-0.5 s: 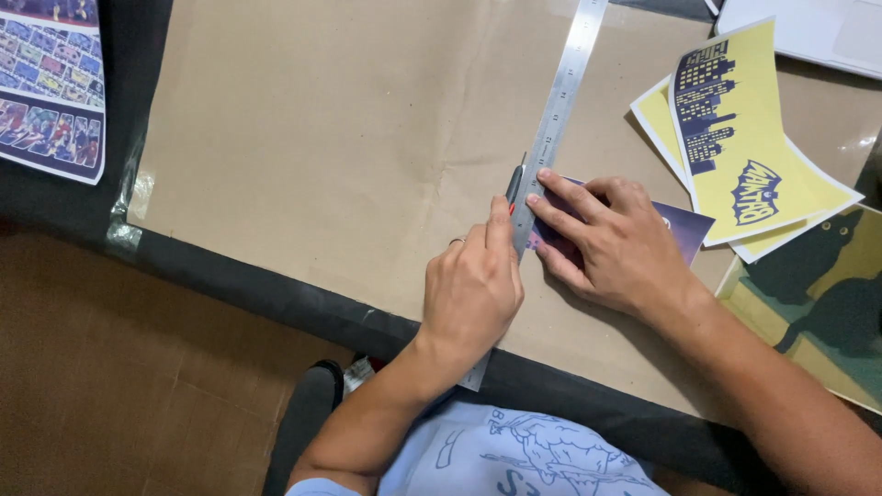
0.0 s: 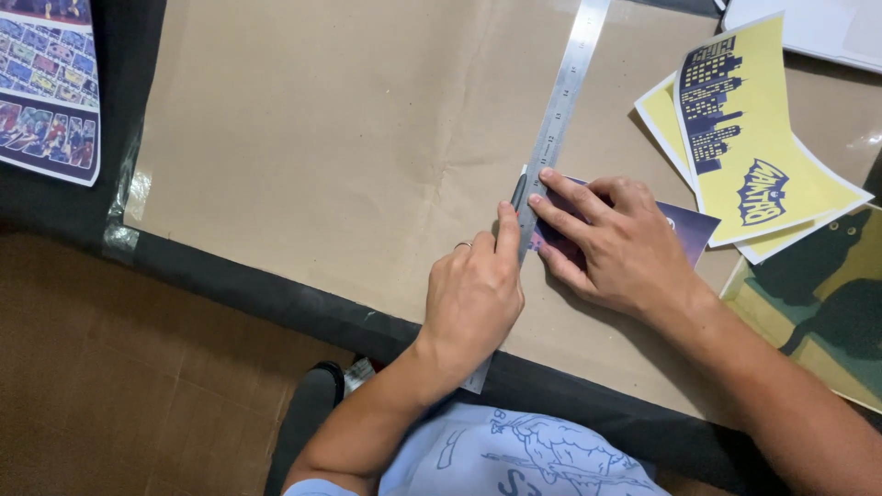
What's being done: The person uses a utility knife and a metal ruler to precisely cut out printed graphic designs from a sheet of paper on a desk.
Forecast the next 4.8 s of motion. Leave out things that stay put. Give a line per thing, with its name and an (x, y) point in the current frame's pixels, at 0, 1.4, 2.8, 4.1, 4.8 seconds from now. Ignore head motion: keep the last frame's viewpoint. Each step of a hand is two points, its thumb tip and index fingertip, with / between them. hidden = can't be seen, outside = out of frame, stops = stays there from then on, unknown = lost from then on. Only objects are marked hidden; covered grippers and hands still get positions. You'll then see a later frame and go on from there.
black and red utility knife: (515, 201) (502, 222) (487, 291) (514, 34) (571, 19)
thin white paper strip: hidden (517, 200) (517, 200) (536, 117) hidden
left hand: (496, 258)/(505, 205) (494, 261)/(490, 221) (479, 342)/(482, 294) (532, 115)/(500, 119) outside

